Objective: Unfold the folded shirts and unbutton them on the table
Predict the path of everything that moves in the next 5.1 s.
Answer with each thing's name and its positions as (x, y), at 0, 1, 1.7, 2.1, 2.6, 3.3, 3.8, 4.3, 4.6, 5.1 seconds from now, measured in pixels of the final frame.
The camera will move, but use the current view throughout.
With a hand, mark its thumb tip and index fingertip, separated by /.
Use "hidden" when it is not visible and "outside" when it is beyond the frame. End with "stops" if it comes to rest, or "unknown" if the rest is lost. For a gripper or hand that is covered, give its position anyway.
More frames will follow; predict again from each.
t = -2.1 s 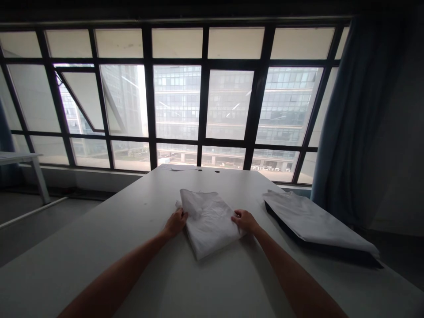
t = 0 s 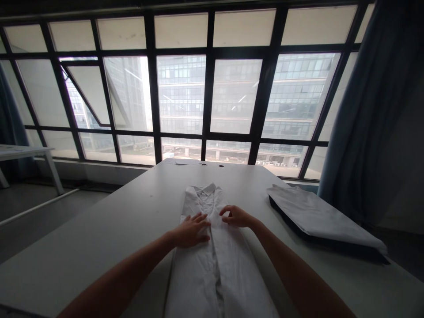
white button-up shirt: (211, 252) (207, 253) (206, 246) (207, 252) (206, 262) (207, 258) (207, 259) (208, 263) (208, 263) (205, 268)
left hand: (208, 240)/(211, 226) (173, 244)/(185, 228) (136, 188)/(131, 186) (188, 221)/(190, 212) (196, 221)/(190, 224) (196, 210)/(196, 209) (199, 226)/(193, 226) (185, 204)/(181, 207) (190, 199)/(194, 202) (201, 231)/(201, 230)
right hand: (223, 220)/(219, 217) (238, 235)/(224, 223) (281, 185)/(287, 184) (227, 210)/(224, 204) (214, 230)/(217, 233) (218, 202)/(218, 207) (223, 209)/(222, 205) (223, 208)/(229, 212) (219, 197)/(217, 202) (203, 232)/(208, 234)

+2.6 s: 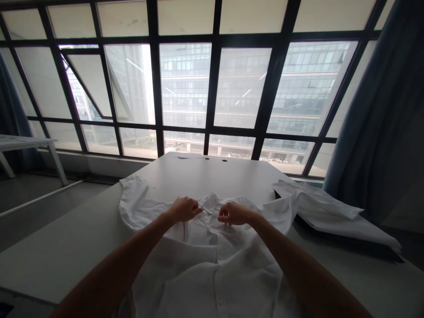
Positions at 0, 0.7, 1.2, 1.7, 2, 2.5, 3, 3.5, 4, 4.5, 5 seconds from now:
left hand: (201, 213)/(194, 217) (201, 203)/(200, 202) (204, 219)/(197, 219) (189, 196)/(186, 199) (195, 191)/(199, 195) (205, 223)/(206, 222) (207, 217)/(207, 220) (207, 221)/(209, 222) (208, 219)/(210, 221) (208, 216)/(210, 218) (195, 198)/(194, 200)
right hand: (219, 224)/(223, 226) (224, 195)/(223, 200) (229, 202)/(227, 199) (229, 201)/(234, 206) (225, 190)/(222, 195) (207, 225)/(213, 227) (212, 214)/(214, 221) (209, 217)/(213, 222) (212, 216)/(213, 220) (212, 222)/(215, 225) (206, 212)/(214, 220)

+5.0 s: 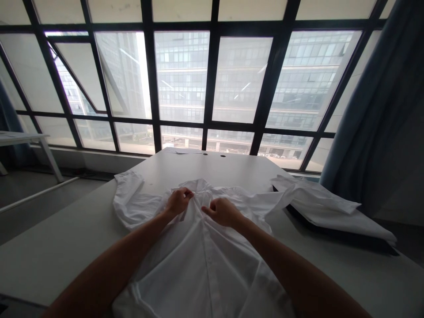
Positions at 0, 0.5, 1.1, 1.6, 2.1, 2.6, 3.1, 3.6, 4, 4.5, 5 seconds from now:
white button-up shirt: (204, 247) (204, 248) (206, 248) (207, 248) (205, 242) (161, 212) (151, 199) (150, 183) (143, 190) (135, 199) (135, 199)
white button-up shirt: (341, 222) (341, 222) (341, 222) (341, 222) (341, 222) (341, 222) (341, 222) (341, 222) (336, 209) (254, 184) (222, 209)
left hand: (192, 194)/(192, 195) (208, 216)/(197, 222) (206, 215)/(206, 218) (208, 213)/(206, 214) (196, 218)/(188, 214) (146, 195)/(146, 189) (179, 196)/(172, 189) (175, 183)/(168, 179) unknown
right hand: (204, 208)/(212, 216) (207, 221)/(211, 225) (209, 213)/(213, 214) (211, 211)/(215, 212) (223, 211)/(225, 209) (234, 214)/(234, 206) (219, 196)/(224, 189) (232, 185)/(233, 179) (295, 193)/(295, 195) (240, 176)/(242, 175) (239, 215)/(246, 212)

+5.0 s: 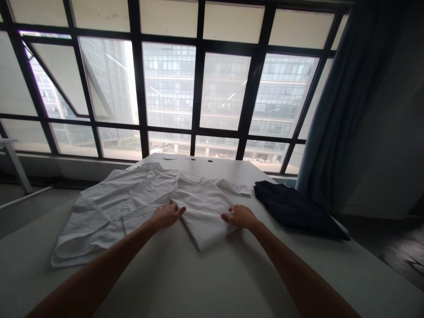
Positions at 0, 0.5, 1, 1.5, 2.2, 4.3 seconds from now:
white button-up shirt: (205, 212) (203, 213) (202, 212) (206, 253) (205, 253) (198, 248)
left hand: (184, 209)/(178, 208) (182, 206)/(182, 194) (177, 196)/(176, 184) (193, 227)/(194, 222) (165, 239)/(166, 228) (116, 175)/(121, 174)
right hand: (222, 216)/(229, 214) (227, 208)/(225, 205) (226, 199)/(226, 194) (216, 216)/(215, 216) unknown

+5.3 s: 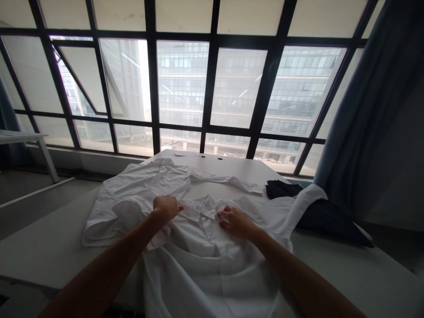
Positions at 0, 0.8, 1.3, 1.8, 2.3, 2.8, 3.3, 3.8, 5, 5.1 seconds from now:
left hand: (184, 206)/(171, 209) (208, 211)/(204, 215) (189, 201)/(191, 204) (189, 205)/(195, 198) (189, 222)/(190, 217) (193, 195)/(189, 201) (205, 221)/(207, 211) (209, 232)/(208, 230) (206, 208)/(206, 212) (202, 204)/(202, 208)
right hand: (221, 222)/(216, 215) (224, 201)/(227, 194) (224, 214)/(229, 215) (228, 222)/(222, 214) (228, 218)/(230, 216) (234, 195)/(239, 204) (209, 227)/(217, 230) (215, 228)/(215, 233) (218, 218)/(225, 227) (214, 223)/(225, 234)

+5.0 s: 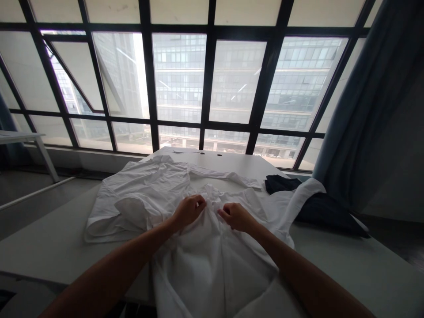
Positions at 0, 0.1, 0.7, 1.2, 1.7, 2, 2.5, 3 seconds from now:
white button-up shirt: (217, 247) (215, 246) (214, 247) (215, 245) (212, 242) (213, 241) (213, 239) (216, 237)
left hand: (206, 204)/(205, 208) (202, 200)/(201, 204) (203, 200)/(201, 203) (220, 222)/(208, 231) (217, 220)/(212, 224) (218, 217)/(212, 219) (218, 214)/(210, 217) (183, 195)/(179, 190)
right hand: (218, 213)/(224, 222) (213, 218)/(224, 228) (211, 231)/(217, 241) (216, 223)/(221, 231) (218, 219)/(219, 223) (219, 217)/(220, 219) (219, 217)/(220, 220) (249, 202)/(247, 197)

